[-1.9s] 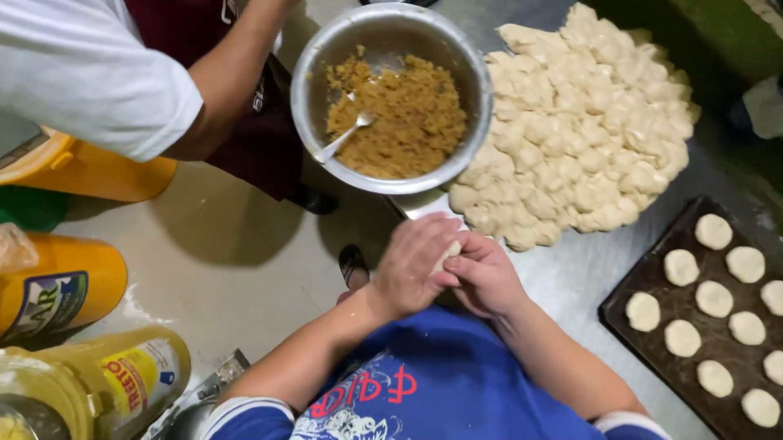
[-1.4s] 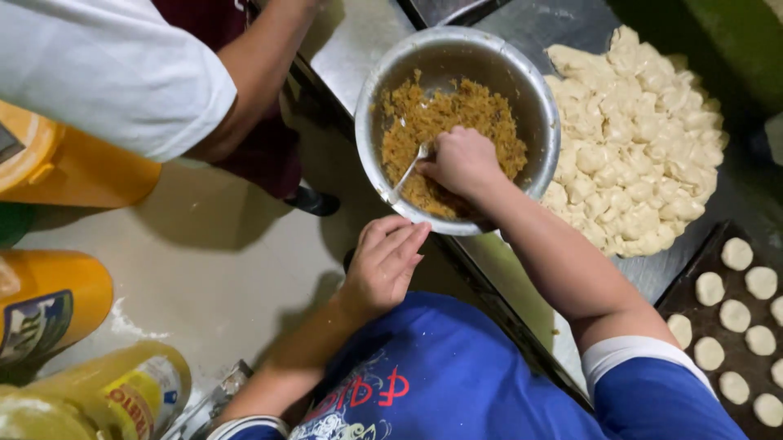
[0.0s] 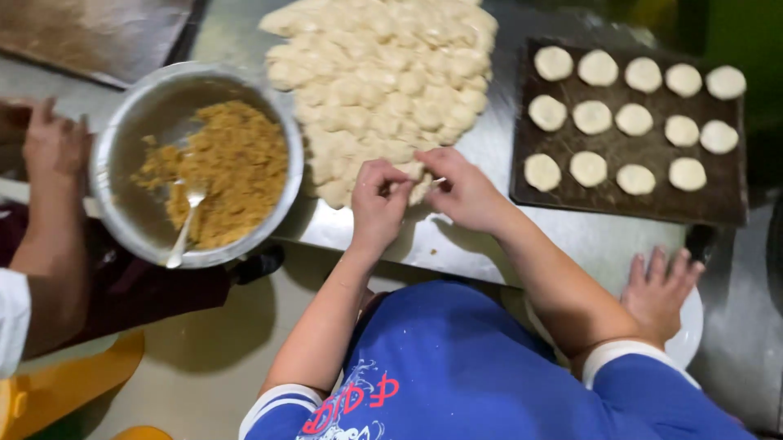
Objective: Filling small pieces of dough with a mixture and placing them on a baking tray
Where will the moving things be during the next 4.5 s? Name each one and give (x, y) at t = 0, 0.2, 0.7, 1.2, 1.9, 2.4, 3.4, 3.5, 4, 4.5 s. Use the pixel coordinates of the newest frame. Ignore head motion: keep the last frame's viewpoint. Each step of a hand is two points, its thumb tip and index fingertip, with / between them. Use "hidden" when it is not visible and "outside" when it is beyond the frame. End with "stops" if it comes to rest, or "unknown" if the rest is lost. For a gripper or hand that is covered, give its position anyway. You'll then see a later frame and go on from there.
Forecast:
filled dough round: (416, 181) (443, 191) (447, 216) (450, 220) (457, 215) outside (752, 195) (742, 196) stops
filled dough round: (686, 174) (686, 174) (686, 174) (686, 174) (686, 174) (686, 174) (686, 174) (686, 174) (700, 182) (675, 189)
left hand: (412, 184)/(405, 176) (427, 192)/(426, 168) (443, 225)/(440, 218) (446, 224)/(443, 221) (414, 252)/(412, 247) (297, 220)/(289, 209) (630, 199)/(633, 171) (638, 201)/(648, 173) (657, 219)/(674, 183) (651, 223)/(656, 187)
right hand: (433, 196)/(415, 155) (444, 208)/(435, 173) (452, 227)/(454, 226) (452, 227)/(455, 228) (457, 218)/(465, 207) outside (691, 170)/(691, 162) (681, 173)/(682, 164) (708, 177)/(718, 165) (655, 214)/(679, 183)

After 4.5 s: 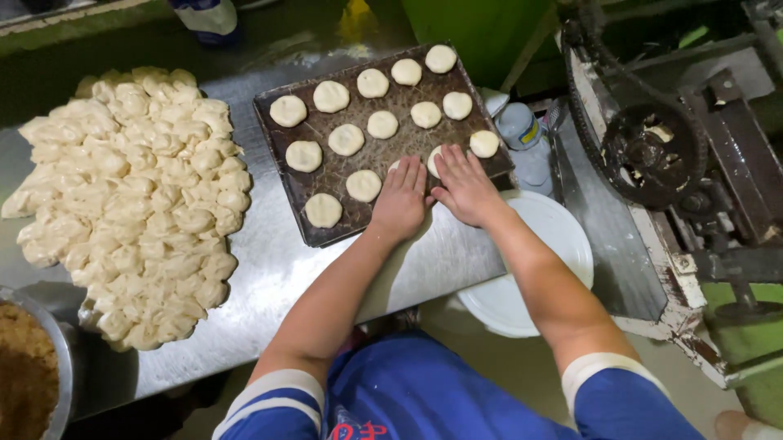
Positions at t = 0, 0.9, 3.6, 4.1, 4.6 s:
left hand: (434, 200)/(423, 167) (369, 149)/(349, 104) outside outside outside
right hand: (430, 192)/(435, 156) (421, 120)/(443, 96) (371, 388)/(372, 373) unknown

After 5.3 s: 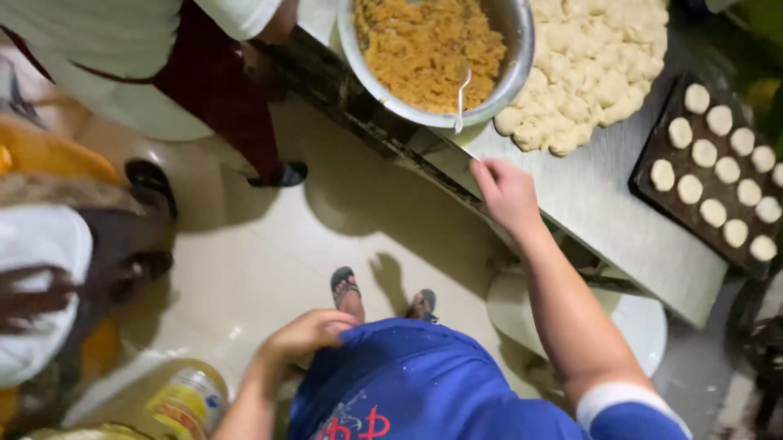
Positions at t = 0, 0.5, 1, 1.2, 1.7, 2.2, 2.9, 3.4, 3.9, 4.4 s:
metal fork: (462, 98) (513, 72) (490, 106) (497, 107) (621, 153) (709, 199) (761, 227) outside outside outside
left hand: (352, 338)/(366, 328) (381, 298)/(381, 294) (350, 316)/(342, 327) (351, 307)/(344, 315) (404, 337)/(389, 333) (440, 352)/(422, 345) (461, 248)/(450, 240) (473, 250)/(458, 242) (483, 281)/(462, 273) (473, 298)/(450, 290)
right hand: (473, 171)/(481, 187) (527, 81)/(520, 96) (523, 126)/(527, 134) (535, 117)/(532, 110) (645, 169)/(647, 163) (743, 207)/(738, 201) outside/(782, 232) outside outside outside

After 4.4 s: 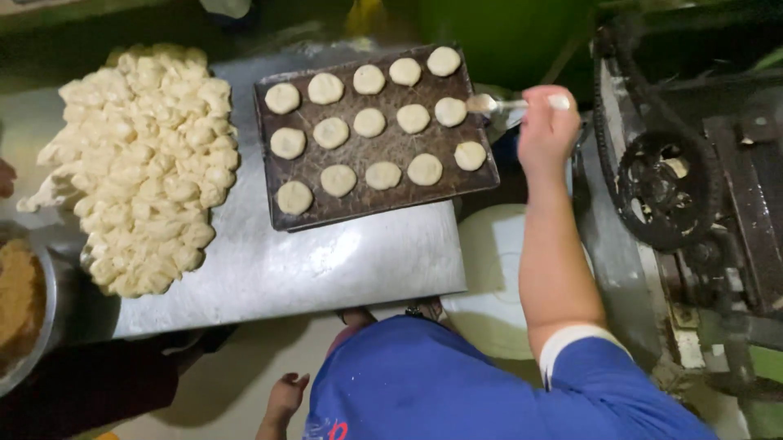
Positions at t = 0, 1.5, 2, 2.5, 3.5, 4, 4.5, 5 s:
metal fork: (514, 105) (367, 109) (299, 117) (287, 75) (391, 62) (440, 62) (480, 51) (464, 54)
left hand: (312, 375)/(299, 377) (259, 356)/(254, 361) (238, 351)/(239, 360) (242, 355)/(240, 365) (308, 390)/(301, 398) (312, 385)/(305, 393) (115, 228)/(122, 221) (257, 367)/(248, 369)
right hand: (530, 100)/(525, 102) (381, 98)/(376, 100) (314, 112)/(306, 115) (302, 75)/(297, 77) (403, 55)/(398, 56) (450, 54)/(445, 56) (496, 47)/(488, 49) (472, 58)/(468, 53)

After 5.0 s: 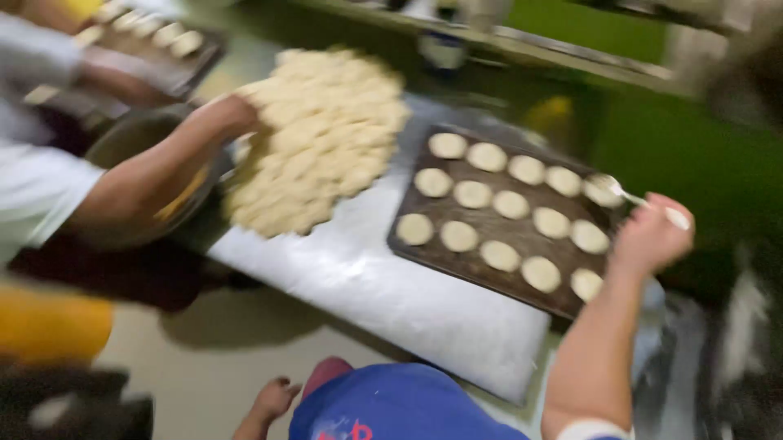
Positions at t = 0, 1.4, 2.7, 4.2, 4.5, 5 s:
dark baking tray: (511, 220) (511, 220) (488, 171) hidden hidden hidden
metal fork: (644, 203) hidden hidden hidden hidden (176, 220)
filled dough round: (587, 285) (587, 285) (637, 168) hidden hidden hidden
filled dough round: (541, 274) (541, 274) (572, 193) hidden hidden hidden
left hand: (283, 350)/(273, 346) (241, 361)/(236, 365) (373, 230)/(401, 239) (423, 286)/(410, 298) (309, 321)/(310, 319) (190, 393)/(188, 389)
right hand: (649, 210)/(648, 204) (217, 232)/(225, 201) (671, 131)/(645, 159) (593, 362)/(601, 365) (509, 236)/(517, 224) (170, 245)/(184, 221)

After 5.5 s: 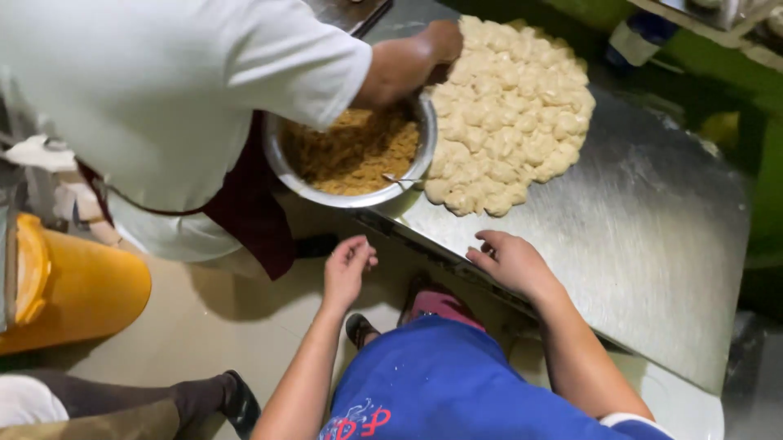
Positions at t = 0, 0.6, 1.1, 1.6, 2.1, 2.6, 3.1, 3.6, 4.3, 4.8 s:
small dough piece: hidden hidden (512, 204) (618, 265) (589, 246) (527, 219) (521, 220) (546, 211) stops
small dough piece: hidden hidden hidden hidden hidden (474, 252) (521, 269) (511, 251) stops
small dough piece: hidden hidden hidden hidden hidden hidden hidden hidden (458, 264) (473, 260)
small dough piece: hidden hidden hidden hidden hidden hidden hidden hidden (506, 196) (720, 280)
left hand: (366, 249)/(365, 240) (363, 366)/(352, 382) (380, 375)/(377, 380) (382, 349)/(374, 356) (438, 269)/(436, 257) (489, 254)/(482, 248) (549, 257)/(548, 248) (468, 228)/(471, 211) (461, 263)/(466, 262) (471, 263)/(478, 258)
right hand: (471, 253)/(478, 236) (517, 251)/(516, 230) (495, 227)/(503, 211) (623, 273)/(594, 267) (559, 269)/(560, 247) (544, 271)/(546, 253) (523, 235)/(525, 218) (568, 234)/(568, 207) (495, 190)/(517, 197) (751, 272)/(751, 264)

